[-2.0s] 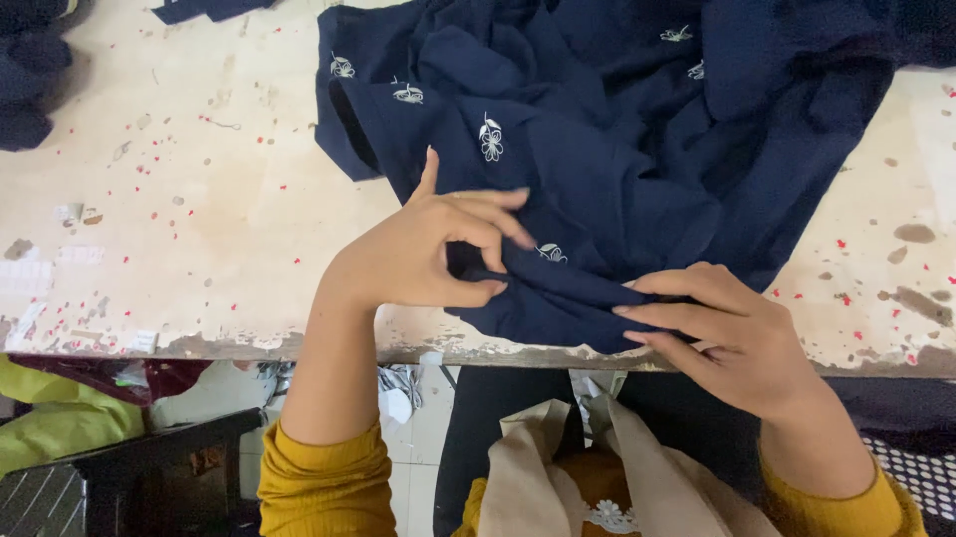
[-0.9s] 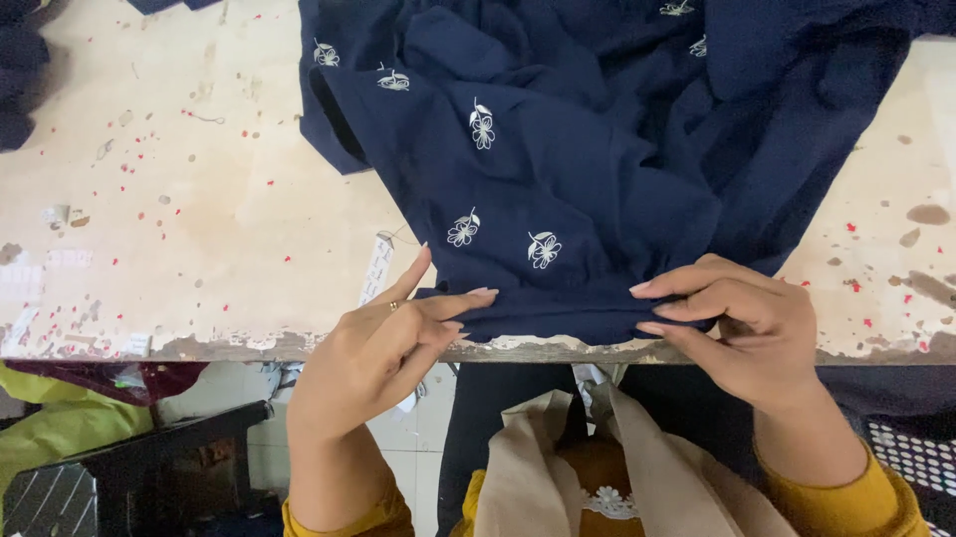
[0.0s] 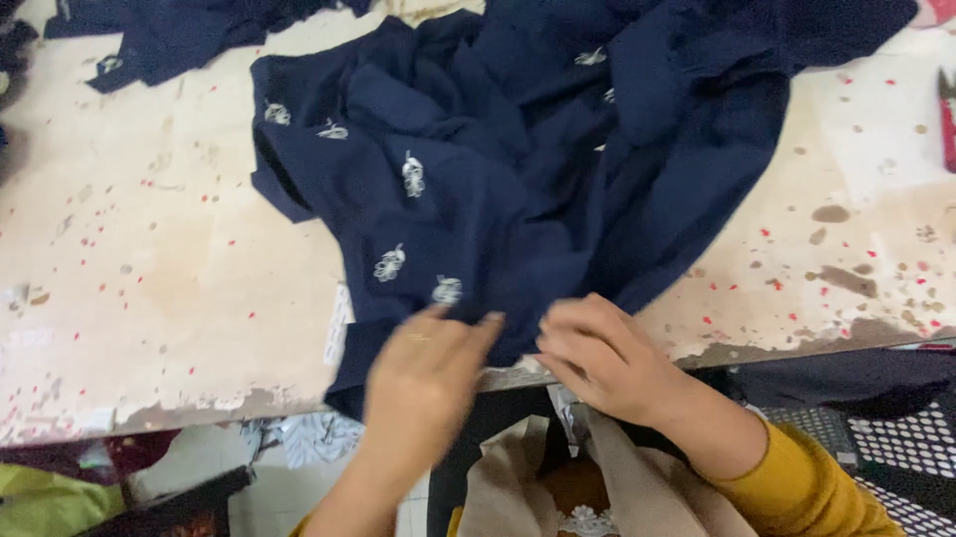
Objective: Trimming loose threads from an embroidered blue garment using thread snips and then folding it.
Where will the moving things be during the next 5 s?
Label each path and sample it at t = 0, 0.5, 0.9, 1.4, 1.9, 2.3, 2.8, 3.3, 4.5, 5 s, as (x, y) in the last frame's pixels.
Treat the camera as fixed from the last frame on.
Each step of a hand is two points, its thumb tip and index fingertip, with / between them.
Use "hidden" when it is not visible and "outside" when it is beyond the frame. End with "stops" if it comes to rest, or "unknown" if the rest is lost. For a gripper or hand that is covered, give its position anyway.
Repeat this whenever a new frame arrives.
navy garment with white embroidered flowers: (523, 179) (469, 187) (482, 186) (509, 186) (506, 180) (509, 188) (492, 176) stops
left hand: (470, 337)/(493, 315) (300, 341)/(308, 332) (290, 324)/(295, 330) (288, 318)/(292, 334) (290, 320)/(292, 337) (290, 319)/(293, 336) (289, 321)/(291, 338) (288, 326)/(286, 335) (274, 306)/(265, 296) (277, 306)/(273, 296)
right hand: (540, 351)/(548, 338) (588, 238)/(610, 153) (910, 225)/outside (886, 289)/(911, 248) (885, 272)/(878, 241) (899, 190)/(873, 183) outside outside outside outside

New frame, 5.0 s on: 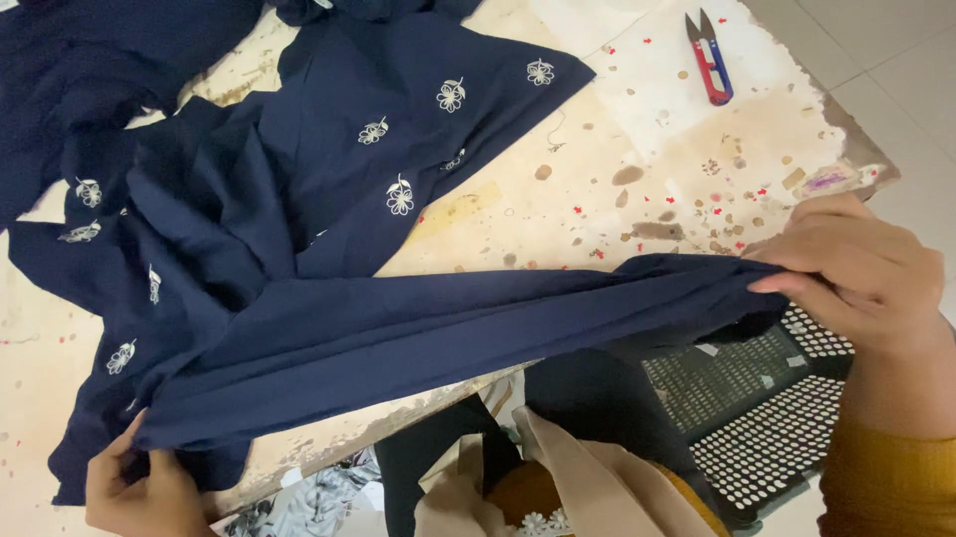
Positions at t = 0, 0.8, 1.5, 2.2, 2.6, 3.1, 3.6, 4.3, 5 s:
navy garment with white embroidered flowers: (299, 246) (304, 245) (314, 243) (316, 249) (300, 248) (307, 250) (306, 250) (335, 269) (321, 296)
left hand: (154, 428)/(143, 421) (164, 425)/(147, 412) (160, 426)/(148, 416) (162, 424)/(150, 412) (160, 429)/(144, 412) (164, 419)/(150, 411) (163, 419)/(149, 410) (95, 491)/(65, 499) (99, 501)/(90, 506)
right hand: (753, 285)/(753, 258) (755, 216)/(767, 244) (760, 169)/(757, 224) (739, 112)/(717, 158) (732, 149)/(747, 186) (612, 110)/(616, 117) (617, 145)/(620, 151) (760, 79)/(744, 92) (475, 111)/(481, 102)

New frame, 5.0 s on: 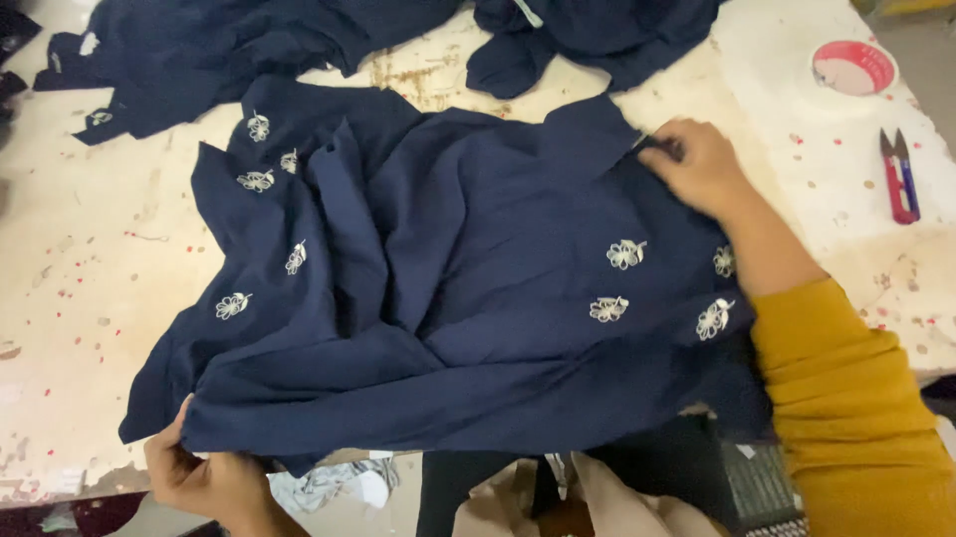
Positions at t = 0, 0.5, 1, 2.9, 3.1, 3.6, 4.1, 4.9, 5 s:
navy garment with white embroidered flowers: (456, 283) (464, 284) (550, 335) (497, 236) (486, 259) (506, 256) (510, 244) (577, 255) (550, 259)
left hand: (202, 413)/(196, 415) (190, 426)/(169, 436) (297, 412)/(294, 406) (199, 387)/(196, 357) (232, 379)/(228, 369) (266, 385)/(260, 365) (178, 374)/(174, 334) (462, 261)/(504, 256) (471, 293)/(483, 254)
right hand: (643, 153)/(648, 147) (756, 130)/(752, 93) (808, 43)/(807, 13) (848, 258)/(813, 260) (736, 316)/(696, 273) (423, 457)/(377, 456) (544, 353)/(519, 343) (616, 471)/(595, 417) (619, 460)/(576, 406)

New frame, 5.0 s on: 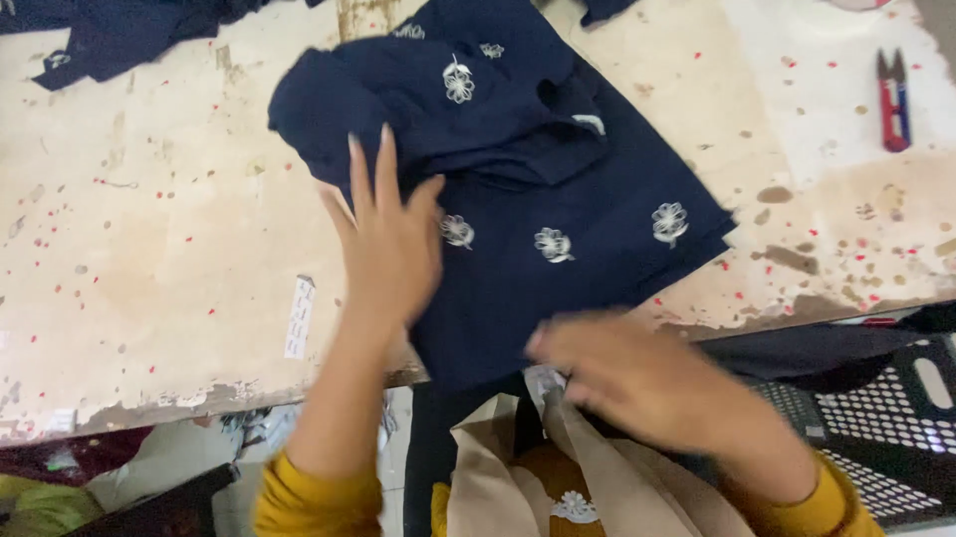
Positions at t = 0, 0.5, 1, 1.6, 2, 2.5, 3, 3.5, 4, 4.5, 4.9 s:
navy garment with white embroidered flowers: (515, 186) (498, 214) (501, 228) (502, 231) (499, 228) (501, 222) (501, 229) (500, 233) (497, 223) stops
left hand: (439, 225)/(451, 185) (429, 304)/(439, 283) (397, 356)/(403, 340) (380, 352)/(411, 353) (413, 357)/(394, 347) (377, 330)/(391, 343) (387, 344)/(396, 355) (390, 340)/(389, 349) (536, 303)/(514, 296) (523, 302)/(524, 309) (514, 296)/(515, 305)
right hand: (574, 380)/(540, 334) (651, 318)/(632, 271) (690, 248)/(691, 248) (711, 318)/(682, 290) (681, 215)/(686, 219) (687, 218)/(693, 213) (726, 258)/(691, 268) (652, 273)/(675, 260) (626, 268)/(658, 259) (542, 289)/(556, 300) (594, 257)/(610, 267)

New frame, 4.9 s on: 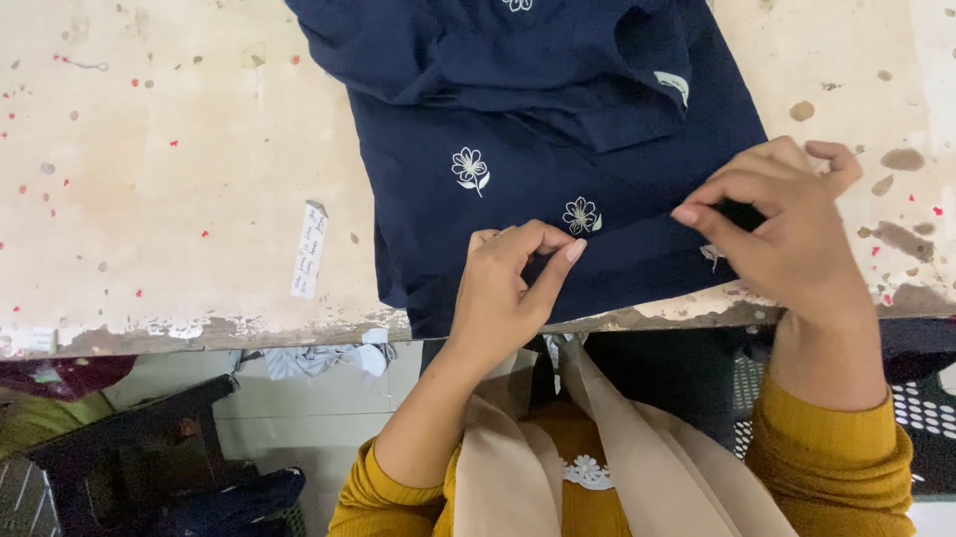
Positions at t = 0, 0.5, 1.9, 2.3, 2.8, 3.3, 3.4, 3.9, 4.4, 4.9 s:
navy garment with white embroidered flowers: (560, 157) (556, 168) (556, 167) (555, 183) (568, 127) (550, 82) (549, 85) (532, 95) (572, 268) (778, 363)
left hand: (578, 252)/(575, 262) (515, 351)/(508, 329) (436, 346)/(464, 310) (415, 337)/(447, 328) (309, 144)/(302, 186) (283, 117)/(301, 168) (283, 121)/(305, 168) (325, 118)/(333, 126) (402, 172)/(397, 157) (562, 312)/(600, 255)
right hand: (673, 211)/(690, 225) (721, 291)/(728, 274) (680, 359)/(662, 251) (705, 322)/(703, 256) (845, 97)/(891, 65) (909, 22)/(843, 46) (927, 23)/(850, 40) (798, 106)/(834, 0) (618, 210)/(623, 148) (886, 438)/outside

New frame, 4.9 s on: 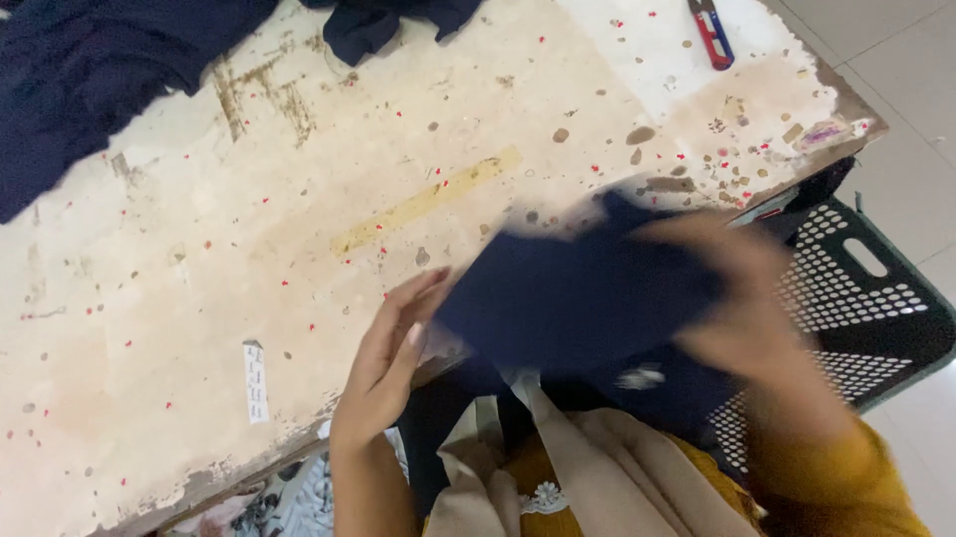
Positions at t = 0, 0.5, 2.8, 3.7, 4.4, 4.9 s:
navy garment with white embroidered flowers: (583, 298) (821, 326) hidden hidden hidden hidden
navy garment with white embroidery and label: (396, 18) (396, 18) (401, 249) (321, 160) (389, 210) (392, 217)
left hand: (417, 327)/(435, 280) (436, 336)/(435, 297) (381, 337)/(351, 261) (156, 377)/(190, 360) (396, 347)/(388, 298) (356, 372)/(348, 326)
right hand: (669, 315)/(672, 239) (814, 352)/(838, 354) (478, 244)/(469, 179) unknown

